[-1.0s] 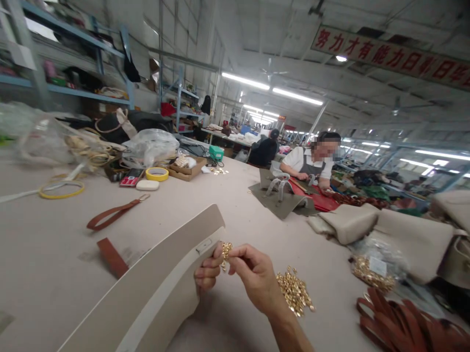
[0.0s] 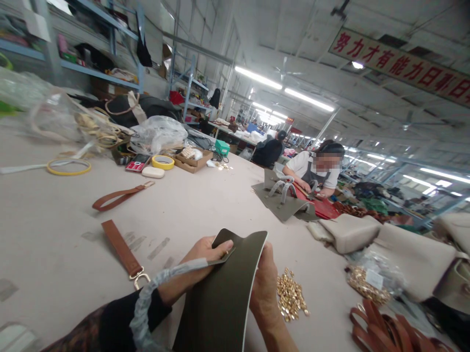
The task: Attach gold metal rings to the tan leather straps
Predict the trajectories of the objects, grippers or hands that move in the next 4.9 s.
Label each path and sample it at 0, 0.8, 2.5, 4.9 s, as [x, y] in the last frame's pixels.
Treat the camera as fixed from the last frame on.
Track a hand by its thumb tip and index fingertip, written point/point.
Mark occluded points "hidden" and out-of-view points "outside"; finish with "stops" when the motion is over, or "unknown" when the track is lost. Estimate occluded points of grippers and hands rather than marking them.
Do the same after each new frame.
olive leather bag panel with wrapped handle: [219, 293] [233, 291] [221, 269] [246, 253]
left hand: [237, 242]/[231, 255] [230, 261]/[242, 251] [227, 234]/[224, 229] [259, 215]/[263, 218]
right hand: [241, 254]/[248, 243] [264, 254]/[255, 258] [236, 253]/[232, 237] [262, 244]/[259, 221]

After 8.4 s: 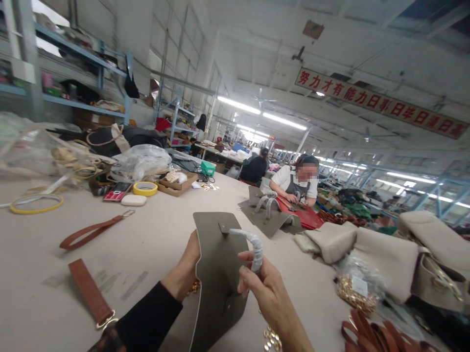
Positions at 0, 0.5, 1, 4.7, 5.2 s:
olive leather bag panel with wrapped handle: [220, 277] [232, 278] [246, 207] [252, 210] [252, 210]
tan leather strap with gold clasp: [90, 292] [90, 292] [90, 292] [219, 304] [213, 318]
right hand: [244, 266]/[239, 258] [257, 256]/[254, 250] [258, 200]/[265, 193] [235, 323]/[228, 320] [270, 235]/[272, 237]

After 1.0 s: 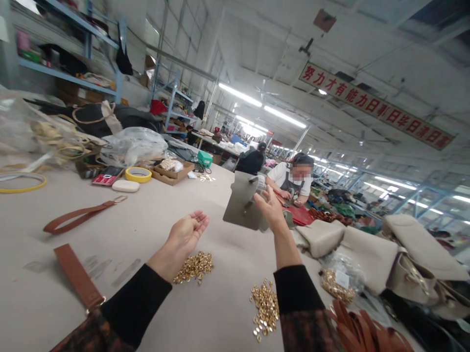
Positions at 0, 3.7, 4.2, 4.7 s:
tan leather strap with gold clasp: [78, 277] [213, 295] [207, 307] [211, 317]
left hand: [202, 220]/[202, 212] [242, 282]/[235, 273] [241, 282]/[234, 274] [236, 282]/[242, 278]
right hand: [257, 195]/[264, 189] [228, 312]/[221, 309] [266, 230]/[267, 233] [248, 291]/[247, 290]

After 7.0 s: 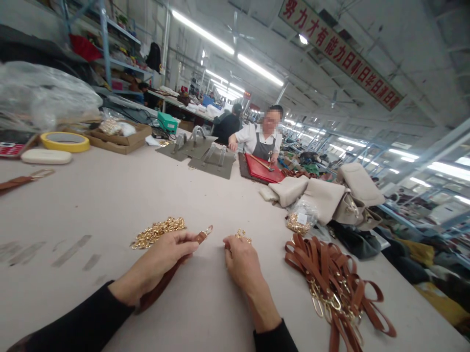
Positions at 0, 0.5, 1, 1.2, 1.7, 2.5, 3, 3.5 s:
tan leather strap with gold clasp: [169, 271] [171, 270] [189, 251] [190, 250] [193, 245] stops
left hand: [204, 244]/[202, 247] [201, 245]/[197, 251] [204, 243]/[201, 253] [205, 245]/[206, 249] [206, 243]/[208, 248] [204, 244]/[209, 246] [207, 246]/[211, 250] [209, 243]/[209, 251]
right hand: [231, 250]/[223, 245] [230, 245]/[220, 243] [210, 250]/[207, 254] [211, 249]/[200, 254] [209, 245]/[201, 252] [209, 246]/[203, 248] [209, 245]/[213, 242] [208, 244]/[210, 242]

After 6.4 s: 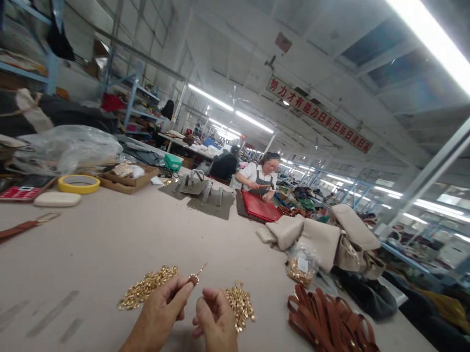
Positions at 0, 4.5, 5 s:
right hand: [202, 296]/[200, 295] [231, 236]/[233, 234] [217, 202]/[218, 203]

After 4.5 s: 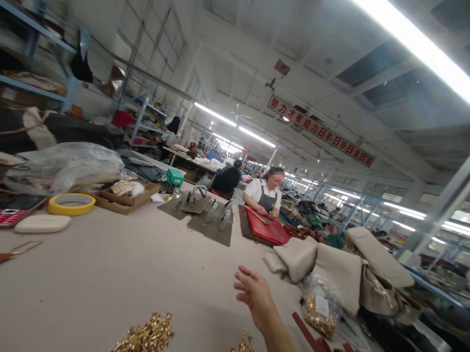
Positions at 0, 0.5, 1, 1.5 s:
olive leather bag panel with wrapped handle: [214, 222] [214, 223] [221, 236] [250, 286]
right hand: [239, 272]/[241, 268] [221, 223]/[222, 224] [227, 224]/[227, 225] [265, 283]/[260, 284]

